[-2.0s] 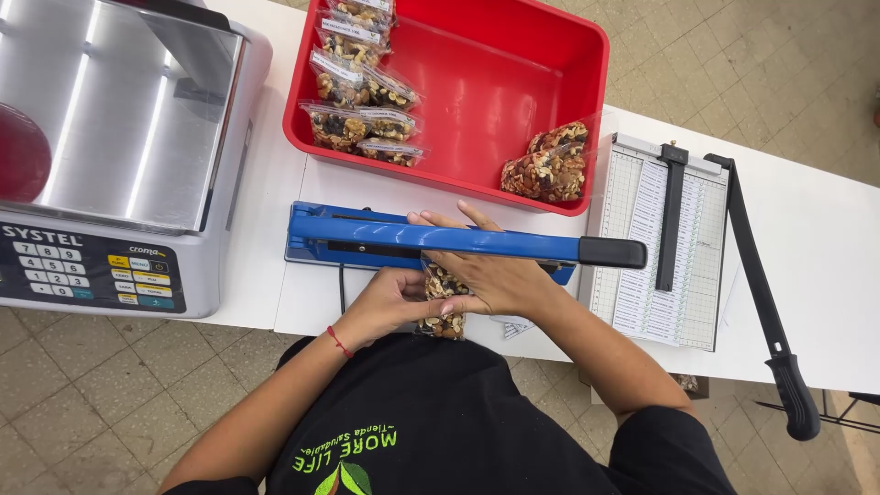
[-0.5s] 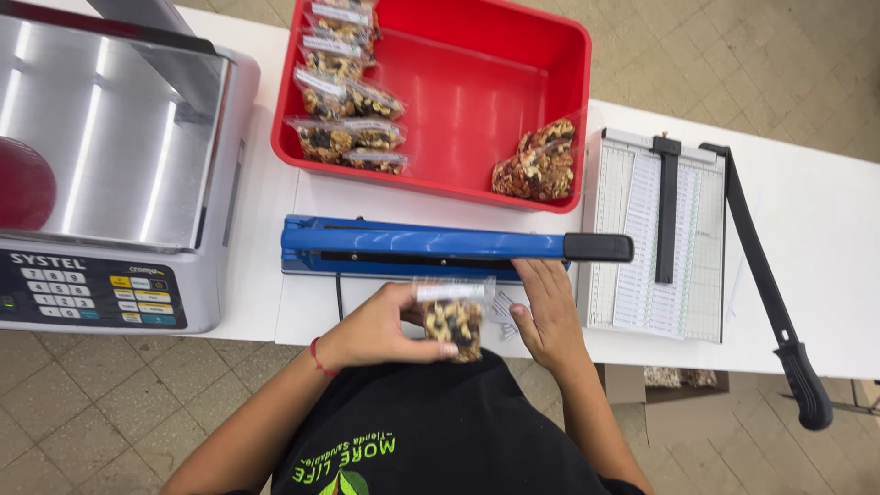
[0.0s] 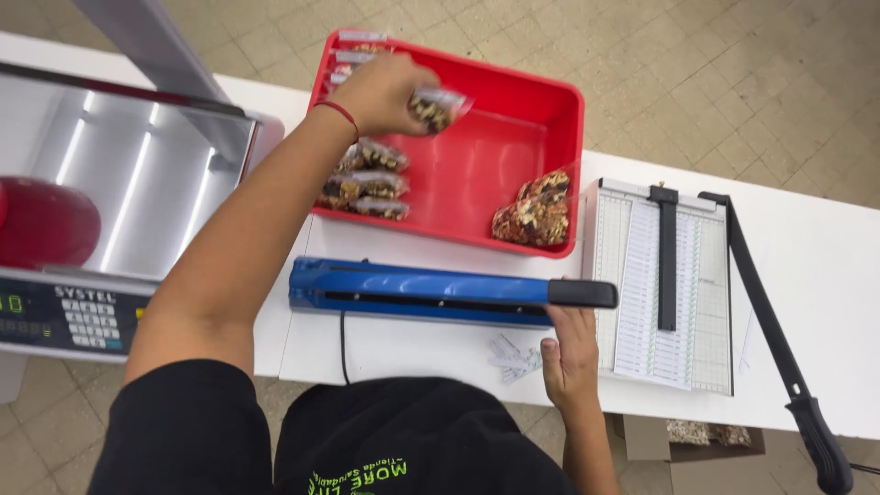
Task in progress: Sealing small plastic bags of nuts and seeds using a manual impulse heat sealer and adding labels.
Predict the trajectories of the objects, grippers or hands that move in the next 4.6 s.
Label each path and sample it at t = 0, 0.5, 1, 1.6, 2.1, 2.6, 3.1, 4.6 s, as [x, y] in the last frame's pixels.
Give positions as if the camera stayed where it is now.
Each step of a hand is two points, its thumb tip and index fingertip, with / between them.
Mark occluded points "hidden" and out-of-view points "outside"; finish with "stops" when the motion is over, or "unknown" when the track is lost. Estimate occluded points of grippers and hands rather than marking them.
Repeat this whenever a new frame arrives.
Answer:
small clear bag of mixed nuts: [435, 109] [406, 130] [392, 133] stops
small clear bag of mixed nuts: [520, 223] [520, 223] [521, 229] [545, 227] [444, 393] [430, 353] stops
left hand: [427, 126]/[420, 116] [396, 134]/[399, 133] [550, 212]/[550, 215] [583, 204]/[560, 201] [454, 405]/[453, 395] [434, 378]/[429, 355] [430, 364]/[420, 360] [441, 366]/[449, 348]
right hand: [549, 341]/[541, 305] [549, 301]/[534, 274] [558, 312]/[536, 287] [543, 376]/[523, 344] [457, 399]/[454, 384] [446, 363]/[444, 356] [454, 364]/[452, 357] [450, 357]/[450, 354]

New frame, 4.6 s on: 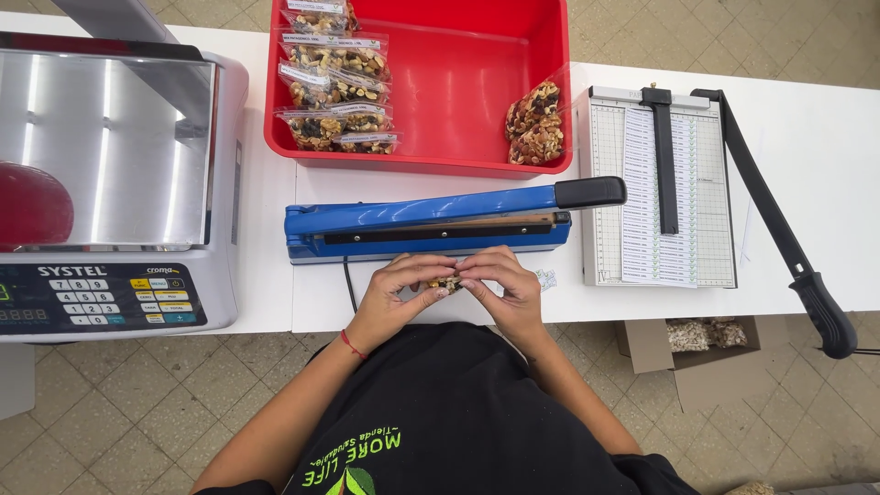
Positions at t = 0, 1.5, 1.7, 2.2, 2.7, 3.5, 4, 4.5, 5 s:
left hand: [450, 289]/[456, 270] [425, 278]/[426, 276] [418, 285]/[423, 285] [456, 275]/[464, 265] [449, 244]/[452, 266] [440, 246]/[448, 269] [435, 239]/[447, 263] [433, 234]/[448, 258] [435, 233]/[451, 254]
right hand: [459, 279]/[458, 276] [468, 275]/[461, 274] [466, 294]/[460, 294] [463, 227]/[455, 227] [464, 214]/[465, 202] [415, 223]/[404, 199] [418, 222]/[401, 198] [426, 221]/[416, 181] [425, 200]/[417, 184]

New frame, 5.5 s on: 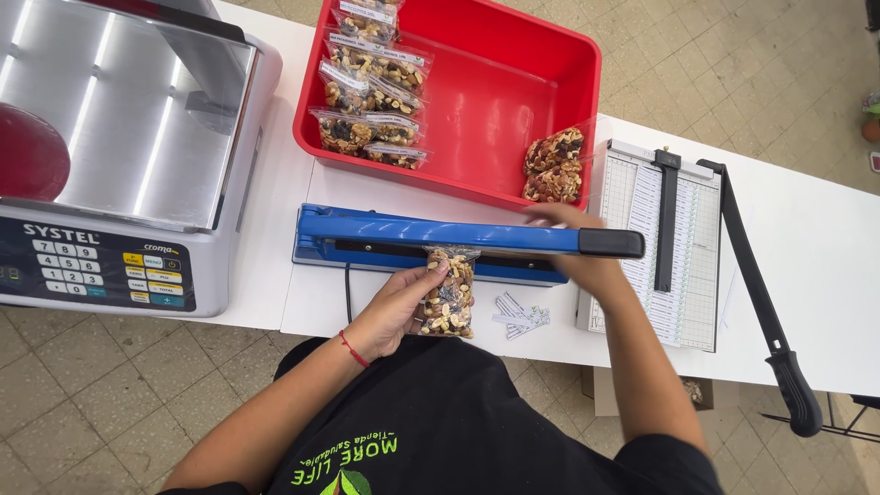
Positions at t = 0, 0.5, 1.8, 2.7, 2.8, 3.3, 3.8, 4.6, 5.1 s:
blue impulse heat sealer: [448, 239] [443, 243] [431, 248] [435, 240] [439, 236] [450, 241] stops
right hand: [526, 234]/[524, 208] [555, 238]/[557, 238] [546, 251]/[536, 247] [558, 248]/[548, 235] [617, 261]/[580, 225] [494, 288]/[475, 243] [485, 307]/[452, 248] [479, 247]/[468, 203] [428, 243]/[413, 202]

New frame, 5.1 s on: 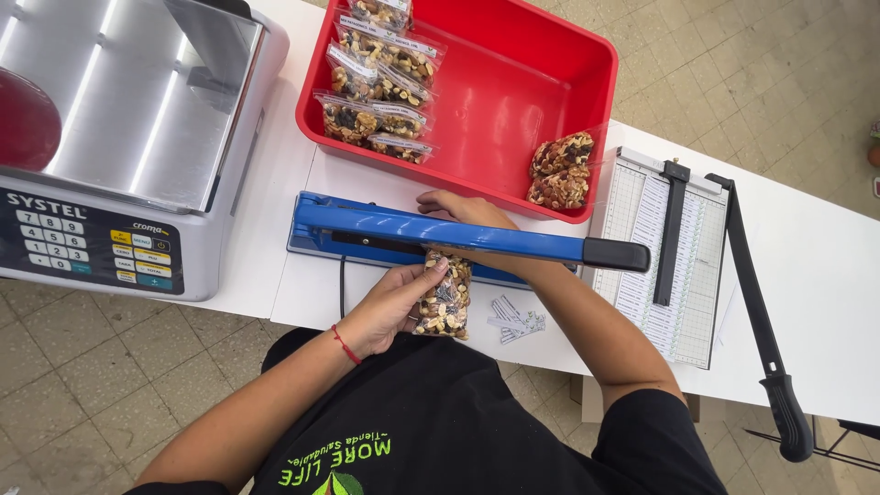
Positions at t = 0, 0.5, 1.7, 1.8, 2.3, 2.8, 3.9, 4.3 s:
small white paper label strip: hidden hidden [537, 320] [537, 320] [519, 321] [507, 321] [461, 277] hidden
left hand: [450, 259]/[455, 282] [450, 259]/[454, 282] [460, 327]/[476, 287] [455, 324]/[474, 286] [459, 309]/[474, 281] [454, 284]/[463, 278] [446, 281]/[443, 280] [449, 281]/[451, 277]
right hand: [427, 240]/[414, 196] [482, 247]/[472, 227] [544, 325]/[546, 318] [532, 338]/[536, 325] [520, 333]/[522, 329] [507, 334]/[514, 327] [479, 281]/[472, 278] [476, 285]/[467, 285]

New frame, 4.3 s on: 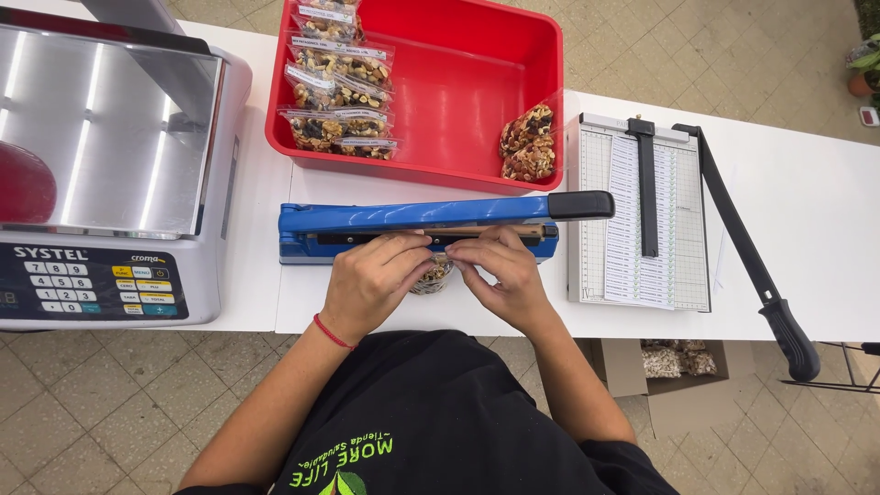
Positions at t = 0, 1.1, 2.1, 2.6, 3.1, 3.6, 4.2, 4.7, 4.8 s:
blue impulse heat sealer: [429, 223] [429, 223] [429, 223] [421, 227] [415, 230] stops
left hand: [430, 260]/[430, 256] [407, 255]/[413, 230] [452, 282]/[439, 287] [450, 282]/[437, 286] [450, 282]/[439, 284] [446, 282]/[436, 280] [449, 281]/[432, 284] stops
right hand: [454, 260]/[445, 259] [446, 261]/[439, 260] [497, 205]/[491, 208] [535, 209]/[536, 206] [529, 212]/[519, 214] stops

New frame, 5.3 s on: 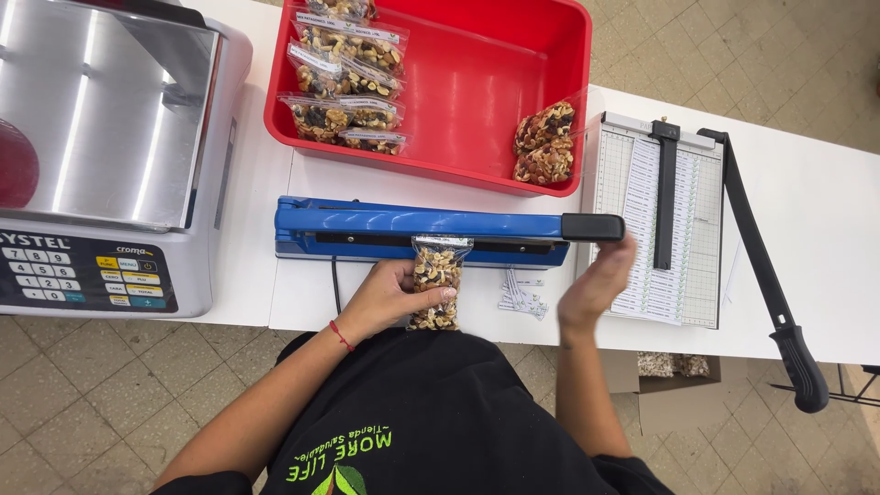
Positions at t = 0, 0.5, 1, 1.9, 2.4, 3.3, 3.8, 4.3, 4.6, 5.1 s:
small clear bag of mixed nuts: [437, 283] [436, 284] [433, 284] [434, 283] [439, 286] [447, 300] [457, 155] [411, 5] [401, 27] [391, 23]
small white paper label strip: [441, 241] [438, 239] [426, 241] [440, 241] [443, 240] [457, 254] hidden hidden hidden hidden
left hand: [458, 294]/[445, 293] [456, 292]/[445, 291] [457, 294]/[447, 290] [458, 292]/[439, 296] [454, 285]/[446, 289] [458, 317]/[457, 299] [477, 201]/[480, 143] [403, 36]/[412, 10] [391, 41]/[394, 22] [573, 116]/[575, 118]
right hand: [630, 265]/[608, 225] [462, 296]/[463, 224] [440, 307]/[426, 229] [449, 296]/[470, 207] [495, 281]/[515, 235] [495, 282]/[507, 247] [500, 288]/[499, 271] [508, 268]/[507, 257] [505, 245]/[502, 238] [522, 270]/[519, 262]

